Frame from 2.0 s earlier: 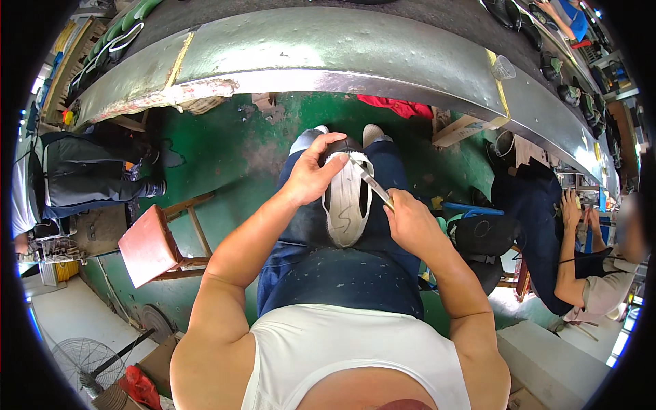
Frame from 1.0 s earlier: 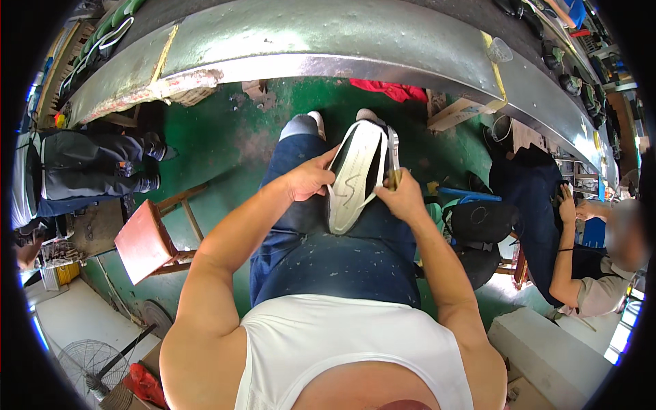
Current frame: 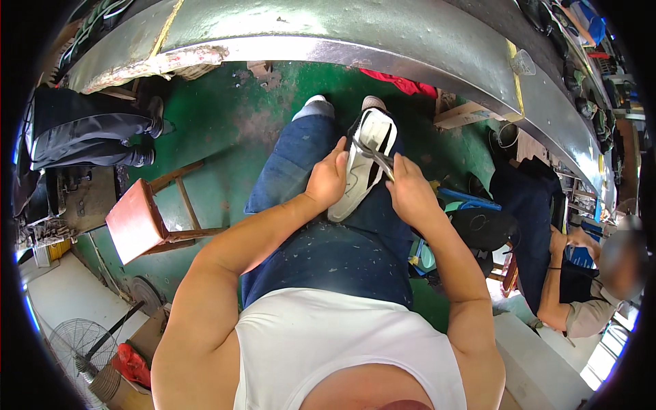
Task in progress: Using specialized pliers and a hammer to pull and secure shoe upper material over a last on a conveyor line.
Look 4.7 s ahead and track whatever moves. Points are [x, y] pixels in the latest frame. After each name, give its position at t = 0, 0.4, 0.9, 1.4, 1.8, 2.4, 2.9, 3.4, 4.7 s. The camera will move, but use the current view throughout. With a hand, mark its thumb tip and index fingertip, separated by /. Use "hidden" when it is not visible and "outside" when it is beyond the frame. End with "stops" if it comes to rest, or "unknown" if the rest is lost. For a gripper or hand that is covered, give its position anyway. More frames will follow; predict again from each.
metal lasting pliers with hammer head: [380, 160] [399, 150] [378, 137] [414, 176] [411, 183] [379, 174] [383, 181] [404, 147] [379, 224]
black shoe on green last, insole marked 5: [362, 167] [362, 162] [360, 163] [365, 145] [348, 182] [357, 177] [362, 172] [364, 177] [372, 169]
left hand: [342, 155]/[342, 140] [358, 166]/[362, 136] [345, 170]/[328, 148] [322, 161]/[368, 128] [373, 134]/[369, 144] [349, 147]/[350, 141] [373, 149]/[364, 136] [381, 160]/[364, 146] [371, 187]/[350, 148]
right hand: [389, 184]/[395, 161] [399, 168]/[402, 166] [383, 156]/[391, 158] [412, 187]/[401, 185] [408, 200]/[404, 192] [383, 191]/[393, 192] [378, 195]/[375, 200] [408, 160]/[407, 169] [389, 240]/[398, 233]

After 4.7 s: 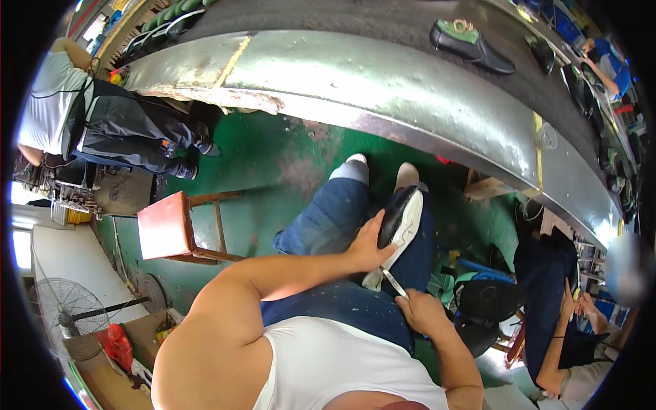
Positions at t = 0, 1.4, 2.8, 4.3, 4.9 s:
metal lasting pliers with hammer head: [394, 283] [423, 251] [396, 277] stops
black shoe on green last, insole marked 5: [396, 232] [392, 144] [400, 149] [413, 136] [399, 112]
left hand: [392, 248]/[379, 210] [360, 152]/[401, 162] [385, 189]/[419, 164] [385, 114]/[419, 124] [386, 90]/[416, 112]
right hand: [400, 298]/[410, 293] [419, 262]/[415, 270] [401, 217]/[409, 210] [419, 85]/[411, 114] [481, 114]/[488, 111]

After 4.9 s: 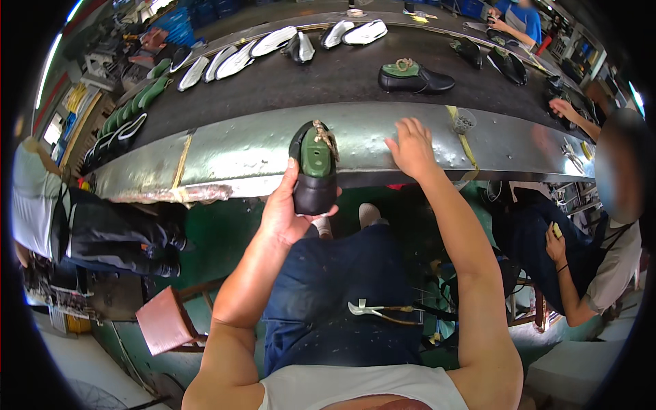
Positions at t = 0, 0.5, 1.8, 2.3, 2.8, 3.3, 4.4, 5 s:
metal lasting pliers with hammer head: [377, 311] [377, 311] [377, 311] [377, 311] [377, 311] [387, 306] [354, 267] [356, 258]
black shoe on green last, insole marked 5: [315, 167] [368, 72] [390, 78] stops
black shoe on green last, insole marked 2: [237, 60] [237, 60] [247, 62] [238, 89] [238, 141] [252, 190] [309, 282] [317, 272]
black shoe on last, white marked insole: [218, 63] [218, 63] [231, 59] [218, 86] [203, 135] [204, 164] stops
left hand: [289, 156]/[323, 162] [357, 49]/[350, 58] [239, 70]/[220, 78] [228, 102]/[210, 116] [237, 174]/[215, 140] [269, 146]/[267, 131] [309, 255]/[313, 232] [312, 240]/[312, 224]
right hand: [385, 137]/[394, 130] [394, 155]/[406, 137] [394, 159]/[406, 140] [398, 166]/[403, 143] [379, 283]/[386, 266] [387, 325]/[392, 307] [352, 286]/[354, 275] [352, 279]/[355, 273]

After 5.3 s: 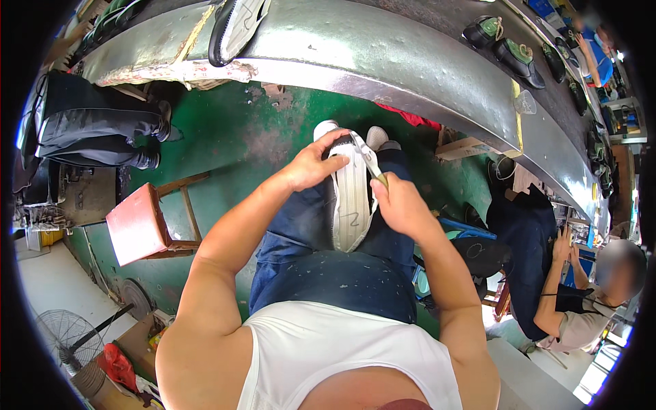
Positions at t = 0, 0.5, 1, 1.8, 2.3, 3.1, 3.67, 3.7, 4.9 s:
metal lasting pliers with hammer head: [372, 165] [385, 186] [419, 218] [382, 230] [400, 214] [397, 200] [388, 192] [387, 192] [392, 214]
black shoe on green last, insole marked 2: [351, 196] [352, 199] [380, 203] [378, 197] [383, 201] [377, 200] [369, 194] [368, 194] [375, 206]
left hand: [347, 158]/[351, 133] [338, 183]/[348, 147] [354, 233]/[357, 188] [352, 187]/[351, 178] [371, 208]/[384, 185] [365, 213]/[349, 182] [329, 226]/[342, 181] [329, 226]/[342, 182] [367, 197]/[361, 197]
right hand: [375, 187]/[382, 187] [370, 213]/[375, 210] [411, 240]/[415, 228] [390, 250]/[395, 230] [407, 232]/[411, 219] [397, 221]/[401, 218] [417, 210]/[414, 184] [417, 208]/[412, 183] [403, 237]/[405, 217]

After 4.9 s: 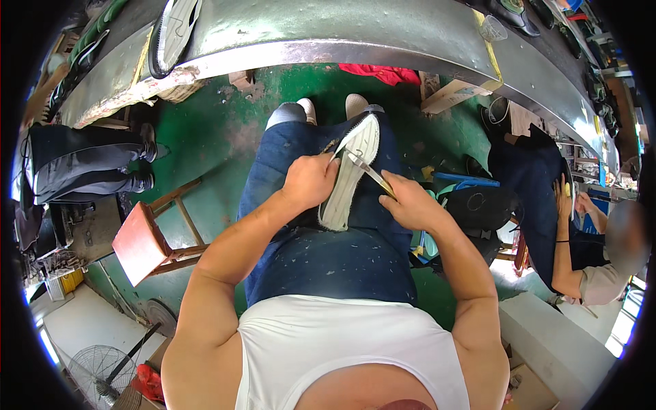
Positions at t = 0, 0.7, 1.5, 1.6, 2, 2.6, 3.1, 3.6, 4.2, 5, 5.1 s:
metal lasting pliers with hammer head: [374, 176] [364, 174] [380, 145] [380, 139] [379, 191] [353, 193] [367, 228] [382, 198] [357, 200] [368, 204] [370, 203]
left hand: [336, 164]/[332, 165] [346, 147]/[344, 130] [350, 155]/[350, 131] [346, 152]/[336, 131] [352, 155]/[351, 147] [345, 157]/[347, 148] [352, 177]/[338, 142] [345, 194]/[325, 155] [326, 198]/[314, 175] [341, 186]/[325, 161] [344, 181]/[330, 158]
right hand: [383, 199]/[384, 177] [360, 189]/[359, 191] [384, 144]/[380, 161] [380, 149]/[379, 166] [387, 208]/[389, 200] [362, 209]/[365, 199] [383, 238]/[384, 227] [385, 226]/[386, 226] [365, 217]/[366, 202] [376, 219]/[385, 220] [379, 219]/[386, 226]

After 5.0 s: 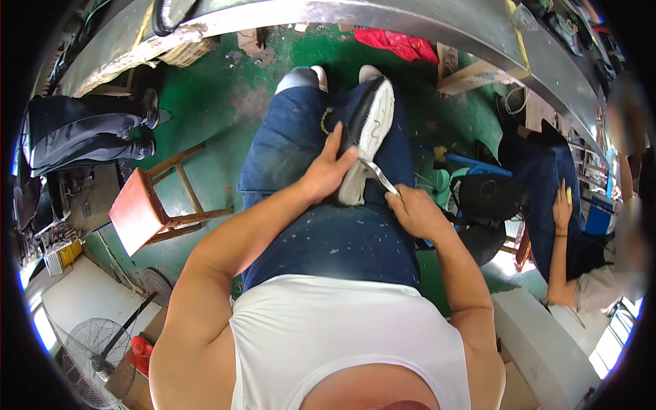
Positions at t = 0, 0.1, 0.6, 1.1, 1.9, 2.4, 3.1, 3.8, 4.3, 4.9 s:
metal lasting pliers with hammer head: [381, 178] [383, 178] [370, 165] [381, 147] [400, 153] [402, 150] [399, 153] [364, 147] [349, 127] [349, 95]
black shoe on green last, insole marked 2: [364, 139] [365, 139] [359, 141] [358, 138] outside outside outside hidden hidden hidden
black shoe on last, white marked insole: [174, 13] [174, 13] [174, 13] [174, 13] [174, 13] [174, 13] [235, 45] [324, 150] [316, 144] [316, 140]
left hand: [355, 157]/[340, 129] [359, 152]/[344, 126] [350, 186]/[332, 128] [352, 164]/[336, 119] outside outside outside [323, 109]/[329, 78] [309, 99]/[313, 78] [308, 94]/[311, 77]
right hand: [388, 195]/[396, 198] [392, 196]/[398, 204] [375, 182]/[383, 180] [386, 164]/[387, 175] [407, 156]/[389, 167] [411, 151]/[392, 165] [403, 158]/[390, 166] [364, 178]/[352, 167] [351, 152]/[352, 142] [349, 126]/[351, 125]

